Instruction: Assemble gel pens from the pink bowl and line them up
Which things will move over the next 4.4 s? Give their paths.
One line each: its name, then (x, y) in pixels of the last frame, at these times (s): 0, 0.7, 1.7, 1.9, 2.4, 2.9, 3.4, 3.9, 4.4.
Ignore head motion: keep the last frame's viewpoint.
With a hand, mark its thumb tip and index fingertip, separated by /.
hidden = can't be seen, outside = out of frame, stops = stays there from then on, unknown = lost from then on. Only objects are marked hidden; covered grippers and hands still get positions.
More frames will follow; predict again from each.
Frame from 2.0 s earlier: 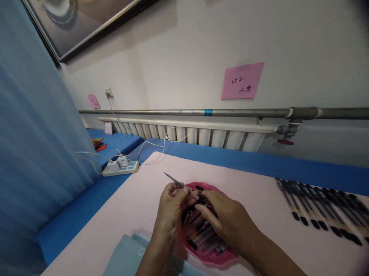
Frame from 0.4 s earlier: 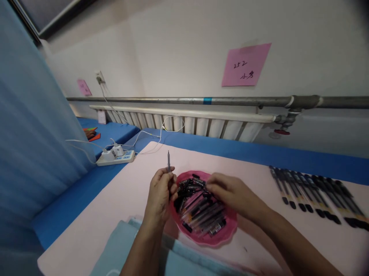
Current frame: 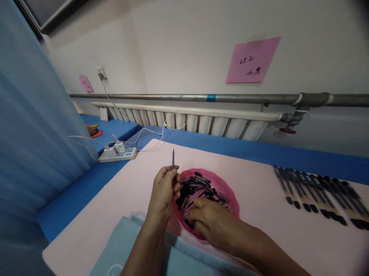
pink bowl of pen parts: (205, 202) (205, 202) (205, 202) (205, 202) (205, 202) (205, 202) (205, 202) (205, 202) (208, 209)
black gel pen: (174, 172) (178, 173) (207, 187) (206, 186) (203, 187) (202, 189) (197, 188) (185, 181) (190, 181)
black rubber pen grip: hidden hidden (219, 168) (217, 168) (211, 170) (208, 174) (202, 172) (190, 166) (198, 168)
left hand: (179, 169)/(178, 168) (183, 167)/(184, 170) (214, 182)/(212, 185) (213, 180)/(211, 187) (208, 178)/(205, 187) (203, 178)/(204, 186) (199, 175)/(198, 182) (189, 170)/(188, 172) (193, 173)/(195, 174)
right hand: (197, 219)/(193, 231) (196, 207)/(189, 207) (220, 168)/(219, 160) (218, 169)/(217, 162) (211, 173)/(208, 172) (208, 173)/(203, 183) (215, 168)/(209, 170) (223, 168)/(217, 167) (219, 182)/(208, 172)

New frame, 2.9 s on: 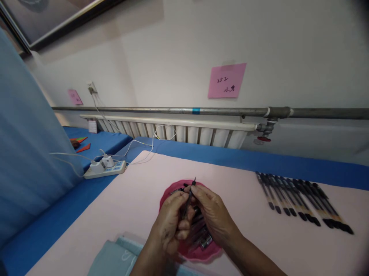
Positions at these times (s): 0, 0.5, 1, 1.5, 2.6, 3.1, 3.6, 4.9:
pink bowl of pen parts: (195, 223) (195, 223) (195, 223) (197, 222) (208, 245) stops
black gel pen: (187, 202) (183, 201) (171, 194) (176, 194) (171, 191) (171, 192) (173, 192) (175, 194)
black rubber pen grip: (193, 186) (187, 184) (176, 178) (183, 180) (177, 178) (177, 179) (179, 180) (182, 182)
left hand: (188, 190)/(190, 198) (184, 188)/(184, 195) (175, 183)/(174, 185) (179, 186)/(181, 186) (175, 185)/(175, 186) (175, 185)/(176, 187) (176, 186)/(177, 189) (179, 188)/(180, 191)
right hand: (192, 185)/(188, 196) (199, 180)/(194, 181) (208, 179)/(203, 178) (207, 193)/(195, 183) (198, 207)/(187, 213) (193, 221)/(187, 233) (192, 223)/(193, 229) (189, 225)/(187, 231)

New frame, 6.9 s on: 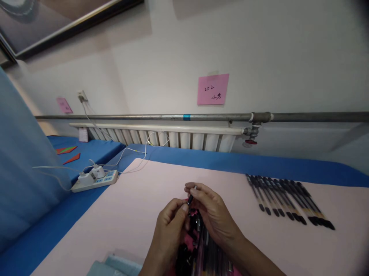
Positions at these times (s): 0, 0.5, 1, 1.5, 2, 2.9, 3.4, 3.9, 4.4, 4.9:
black gel pen: (187, 207) (186, 206) (186, 205) (186, 204) (185, 204) (185, 203) (185, 202) (184, 203) (179, 203) (163, 200)
black rubber pen grip: (190, 199) (189, 198) (189, 196) (189, 197) (189, 197) (189, 196) (188, 196) (187, 195) (183, 193) (166, 186)
left hand: (187, 203)/(191, 209) (187, 202)/(188, 208) (187, 201)/(187, 209) (187, 201)/(187, 208) (187, 201)/(189, 208) (189, 203)/(191, 207) (189, 203)/(191, 206) (186, 200)/(186, 207) (183, 199)/(181, 206) (166, 192)/(167, 195)
right hand: (192, 189)/(188, 186) (192, 188)/(192, 191) (192, 187)/(188, 185) (190, 188)/(187, 185) (191, 188)/(189, 187) (192, 187)/(189, 188) (191, 187)/(190, 186) (191, 190)/(188, 182) (193, 191)/(185, 181) (187, 208)/(180, 210)

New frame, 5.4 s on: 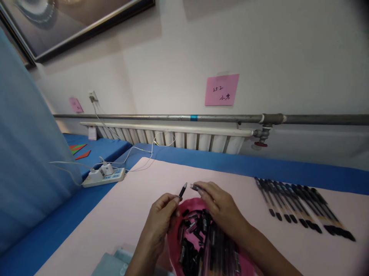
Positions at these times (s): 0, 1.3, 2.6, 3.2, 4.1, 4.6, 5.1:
pink bowl of pen parts: (208, 245) (208, 245) (208, 245) (208, 245) (208, 251) (214, 256) (214, 259)
black gel pen: (177, 202) (175, 197) (312, 266) outside stops
clear and black pen cap: (197, 188) (174, 179) (287, 231) (291, 233) stops
left hand: (180, 196)/(180, 203) (181, 195)/(176, 191) (166, 217)/(164, 205) (152, 259)/(152, 244) (200, 254)/(199, 253) (195, 250)/(199, 255) (206, 260)/(205, 266)
right hand: (200, 192)/(192, 188) (185, 217)/(179, 211) outside outside (237, 219)/(234, 226) (236, 219)/(230, 223) (238, 251)/(231, 259)

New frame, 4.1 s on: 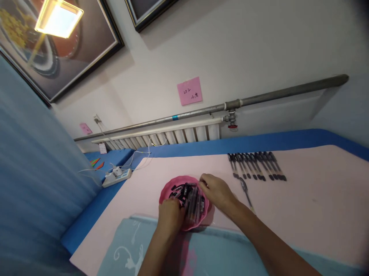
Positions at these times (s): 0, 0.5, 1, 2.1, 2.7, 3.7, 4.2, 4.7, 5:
black gel pen with exposed refill: hidden hidden hidden (174, 188) (157, 204) (138, 207) (141, 206) (148, 203) (166, 189)
clear pen barrel: hidden hidden hidden hidden hidden (169, 194) (165, 198) (161, 205) (169, 194)
left hand: (180, 206)/(182, 207) (177, 203)/(179, 206) (181, 205)/(181, 209) (180, 200)/(179, 199) (164, 209)/(162, 215) (148, 206)/(145, 206) (148, 206)/(144, 205) (153, 202)/(152, 201) (164, 196)/(163, 189)
right hand: (202, 181)/(201, 186) (200, 180)/(198, 184) (201, 198)/(197, 203) (182, 197)/(180, 202) (179, 211)/(171, 209) (179, 190)/(178, 190) (175, 194)/(175, 194) (170, 210)/(168, 210) (170, 201)/(167, 204)

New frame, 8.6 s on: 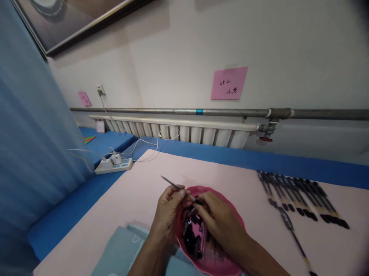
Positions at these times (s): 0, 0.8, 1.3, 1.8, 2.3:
black gel pen with exposed refill: (181, 191) (181, 191) (181, 192) (192, 201) (240, 233)
clear pen barrel: (187, 195) (186, 195) (187, 197) (193, 204) (243, 239)
left hand: (185, 190)/(183, 187) (185, 190)/(184, 188) (186, 192)/(185, 190) (198, 204)/(198, 202) (182, 216)/(184, 212)
right hand: (197, 203)/(196, 207) (196, 204)/(195, 210) (195, 205)/(196, 215) (200, 212)/(194, 212) (246, 248)/(240, 249)

